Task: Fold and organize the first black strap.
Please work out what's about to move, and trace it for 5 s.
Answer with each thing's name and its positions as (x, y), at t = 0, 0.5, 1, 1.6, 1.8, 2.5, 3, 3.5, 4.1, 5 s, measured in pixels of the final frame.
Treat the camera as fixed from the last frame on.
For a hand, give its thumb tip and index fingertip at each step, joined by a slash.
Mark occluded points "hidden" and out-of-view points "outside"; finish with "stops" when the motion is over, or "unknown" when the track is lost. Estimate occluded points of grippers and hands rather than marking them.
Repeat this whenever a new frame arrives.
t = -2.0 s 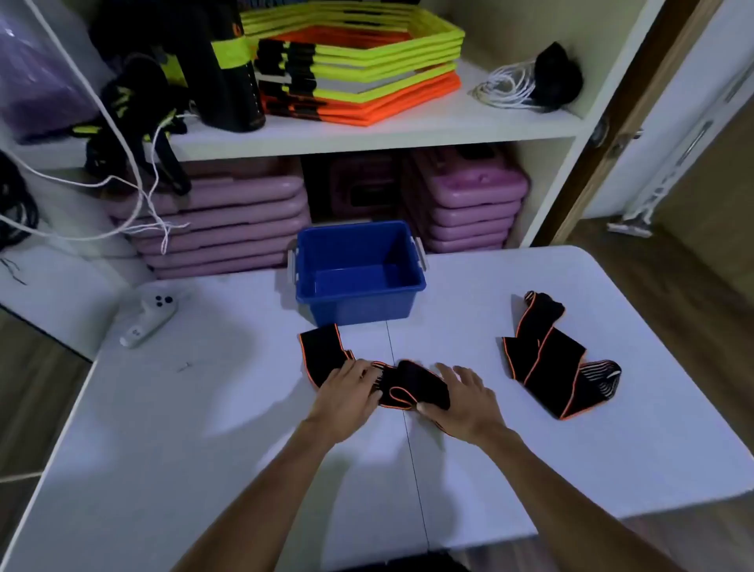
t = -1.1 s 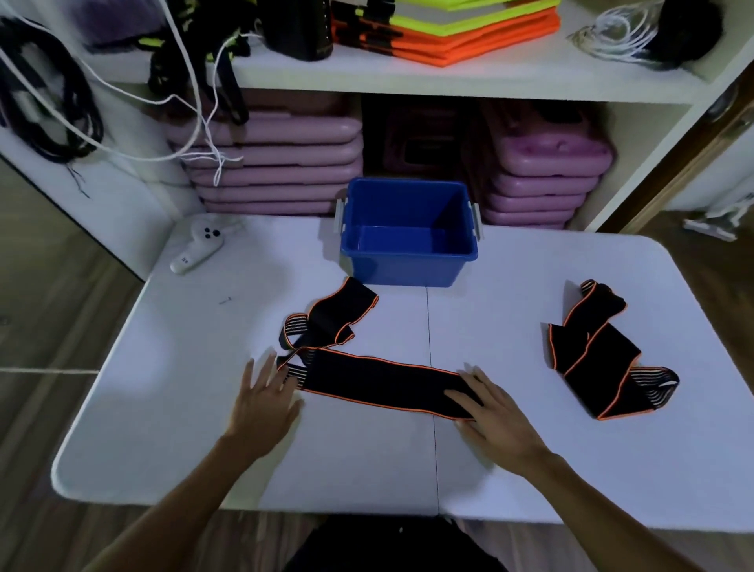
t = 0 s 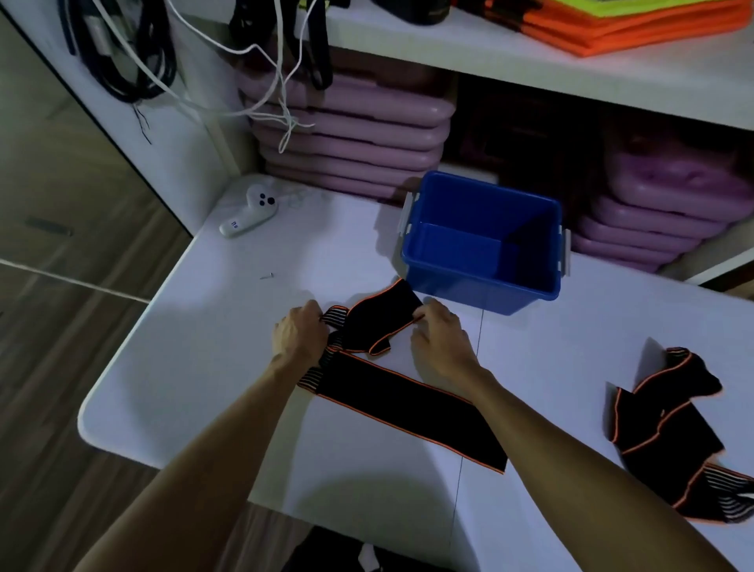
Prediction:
black strap with orange trim: (398, 402) (398, 402) (398, 402) (405, 415) (403, 410) (397, 401) (370, 384) (372, 400) (392, 411) (397, 401)
black strap with orange trim: (375, 316) (397, 329) (418, 415) (410, 412) (408, 409) (402, 400) (374, 385) (382, 412) (409, 427) (413, 416)
left hand: (320, 322)/(317, 317) (340, 300)/(339, 303) (329, 343)/(331, 345) (321, 365)/(315, 349) (304, 352)/(302, 333) (298, 349)/(301, 333) (355, 381)/(348, 356) (435, 501)/(400, 442) (453, 493)/(402, 429) (397, 433)/(382, 439)
right hand: (419, 327)/(412, 317) (441, 310)/(444, 315) (488, 425)/(506, 420) (468, 468)/(485, 414) (469, 469)/(486, 419) (461, 474)/(472, 423) (410, 473)/(430, 415) (440, 461)/(416, 429) (450, 464)/(426, 442) (414, 417)/(406, 394)

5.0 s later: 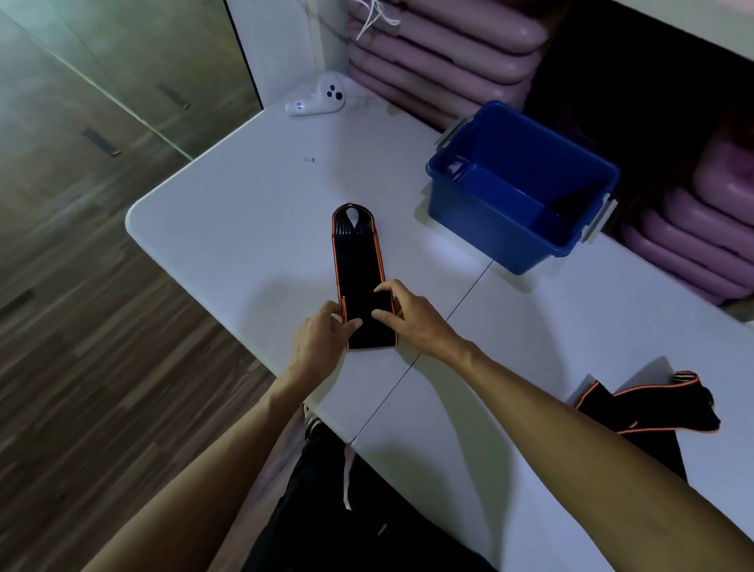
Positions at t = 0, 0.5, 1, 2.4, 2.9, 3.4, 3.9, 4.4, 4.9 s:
left hand: (357, 318)/(343, 320) (358, 326)/(359, 297) (353, 322)/(355, 299) (343, 283)/(385, 266) (354, 365)/(350, 322) (343, 361)/(354, 336) (350, 367)/(355, 333) (344, 298)/(341, 288) (346, 295)/(345, 287)
right hand: (376, 310)/(380, 291) (370, 309)/(375, 284) (375, 328)/(368, 300) (360, 354)/(359, 315) (382, 353)/(375, 315) (376, 347)/(379, 330) (381, 357)/(375, 317) (372, 305)/(375, 292) (369, 296)/(365, 273)

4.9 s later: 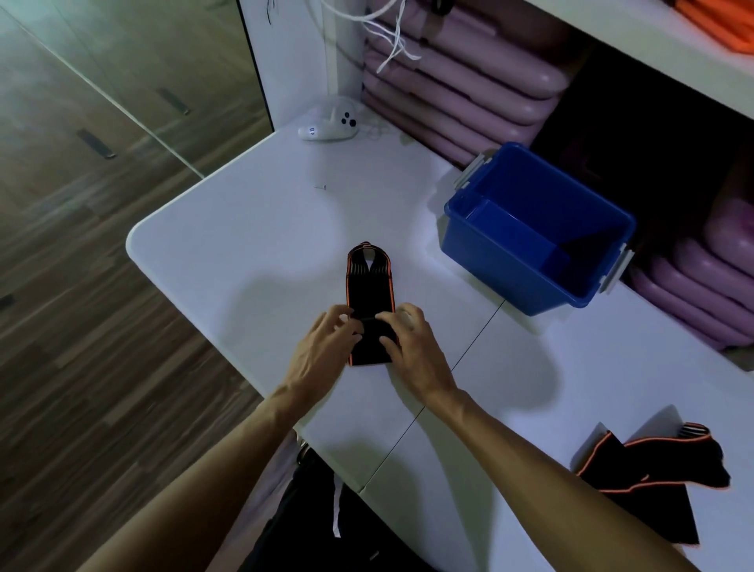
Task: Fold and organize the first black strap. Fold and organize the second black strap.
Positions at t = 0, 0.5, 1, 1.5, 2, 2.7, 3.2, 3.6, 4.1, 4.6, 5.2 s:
black strap with orange trim: (370, 307) (373, 301) (374, 299) (398, 306) (419, 315) (444, 269) stops
black strap with orange trim: (370, 304) (373, 301) (374, 299) (398, 306) (419, 315) (444, 269) stops
black strap with orange trim: (656, 513) (656, 513) (656, 513) (656, 513) (656, 513) (656, 513) (656, 513) (662, 538) (618, 544) (522, 475) (492, 432)
left hand: (359, 334)/(357, 326) (360, 333)/(358, 316) (362, 293)/(341, 272) (384, 300)/(388, 287) (410, 325)/(419, 287) (432, 275)/(443, 238) (485, 371)/(498, 354) (607, 518)/(625, 496) (640, 531)/(655, 548) (468, 430)/(479, 429) (454, 425)/(469, 399)
right hand: (381, 336)/(379, 312) (385, 338)/(387, 322) (382, 300)/(402, 283) (406, 313)/(415, 286) (417, 323)/(439, 299) (440, 284)/(478, 260) (532, 390)/(557, 381) (666, 571)/(691, 561) outside outside/(651, 556) (627, 571)/(627, 538)

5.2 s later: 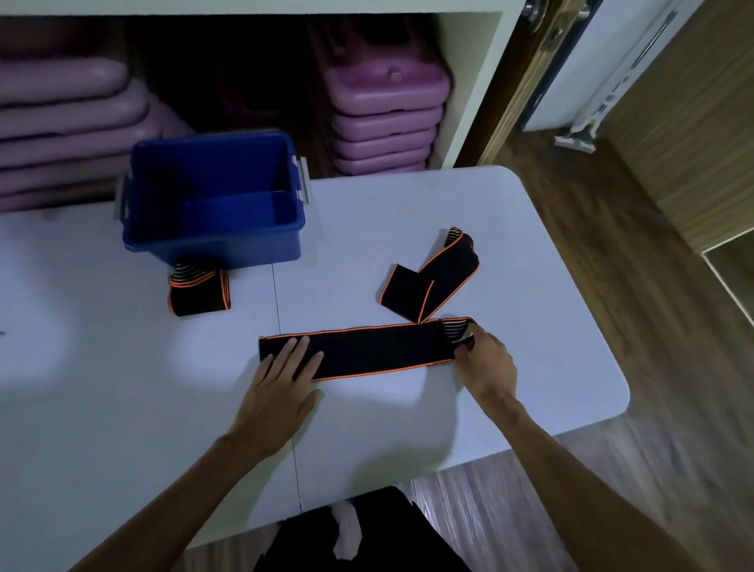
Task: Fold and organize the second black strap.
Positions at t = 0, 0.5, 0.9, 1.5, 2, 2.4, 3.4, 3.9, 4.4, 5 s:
black strap with orange trim: (365, 351) (372, 356) (374, 370) (374, 370) (374, 370) (367, 357) (398, 357) (309, 357) (301, 343) (304, 348)
black strap with orange trim: (436, 280) (436, 280) (440, 277) (384, 302) (361, 351) (364, 355) (393, 350) (293, 354) (271, 345) (281, 348)
left hand: (312, 388)/(310, 359) (350, 330)/(342, 321) (417, 312)/(407, 263) (331, 318)/(322, 289) (263, 351)/(255, 337) (283, 374)/(265, 352) (319, 399)/(320, 322) (206, 444)/(206, 375) (229, 452)/(206, 401) (250, 459)/(227, 408)
right hand: (471, 346)/(459, 328) (478, 297)/(484, 305) (481, 252)/(471, 246) (433, 252)/(439, 245) (461, 310)/(466, 317) (485, 333)/(485, 319) (501, 315)/(492, 308) (390, 283)/(388, 279) (326, 246)/(337, 235) (342, 250)/(347, 241)

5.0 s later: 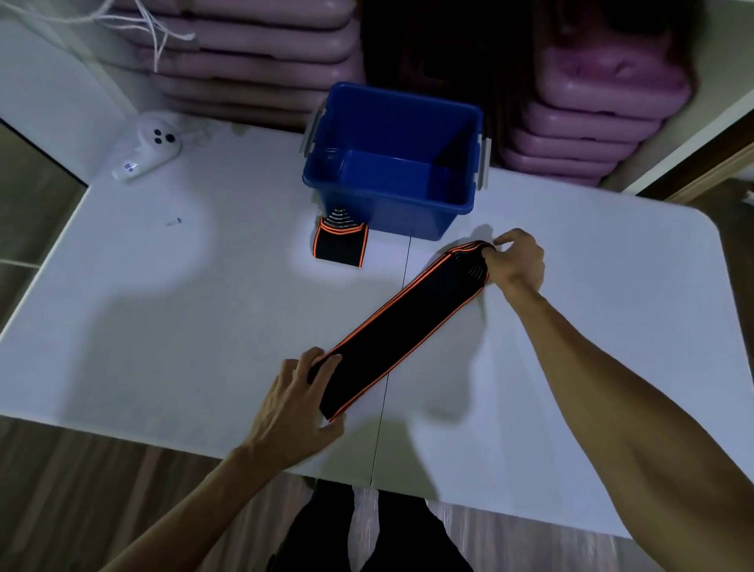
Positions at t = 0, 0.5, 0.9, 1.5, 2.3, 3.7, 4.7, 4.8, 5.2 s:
black strap with orange trim: (398, 327) (408, 325) (426, 310) (432, 304) (431, 309) (419, 336) (417, 344) stops
black strap with orange trim: (398, 324) (411, 336) (410, 331) (412, 326) (415, 327) (407, 355) stops
left hand: (344, 418)/(337, 361) (336, 434)/(356, 392) (330, 414)/(350, 387) (335, 406)/(349, 388) (319, 393)/(352, 378) (381, 384)/(390, 365) (382, 362)/(377, 360) (394, 346)/(379, 349) (394, 345)/(385, 343)
right hand: (490, 249)/(497, 241) (394, 391)/(399, 356) (356, 426)/(373, 387) (363, 419)/(375, 391) (361, 418)/(379, 383) (400, 400)/(397, 437) (399, 397)/(412, 382) (399, 396)/(412, 383) (398, 398)/(404, 390)

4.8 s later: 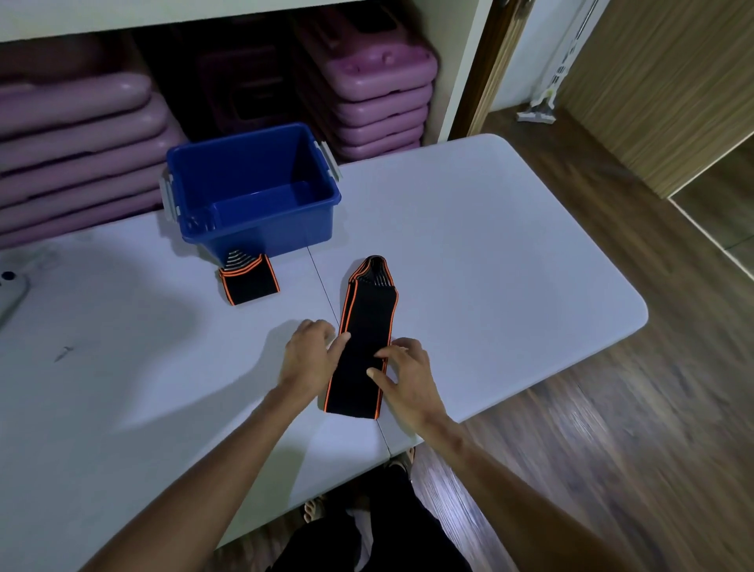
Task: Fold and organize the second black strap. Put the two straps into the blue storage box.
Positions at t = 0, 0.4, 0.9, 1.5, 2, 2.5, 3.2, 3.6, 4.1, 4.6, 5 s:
black strap with orange trim: (364, 336) (361, 338) (360, 338) (364, 342) (372, 333) (375, 337) (372, 348) (366, 336) (252, 219) (211, 191) (218, 207)
black strap with orange trim: (364, 336) (361, 338) (360, 338) (364, 342) (372, 333) (375, 337) (372, 348) (366, 336) (252, 219) (211, 191) (218, 207)
left hand: (344, 332)/(334, 343) (344, 336)/(336, 339) (340, 356)/(343, 344) (326, 406)/(343, 363) (353, 347)/(344, 351) (363, 379)/(356, 352) (360, 338)/(353, 325) (351, 354)/(359, 319) (218, 250)/(209, 201) (179, 200)/(172, 198) (185, 205)/(168, 186)
right hand: (371, 367)/(374, 352) (371, 369)/(372, 361) (370, 368)/(369, 359) (363, 399)/(362, 370) (384, 353)/(387, 359) (379, 378)/(385, 353) (383, 344)/(387, 328) (375, 351)/(368, 315) (273, 238)/(265, 209) (236, 199)/(220, 174) (245, 205)/(229, 195)

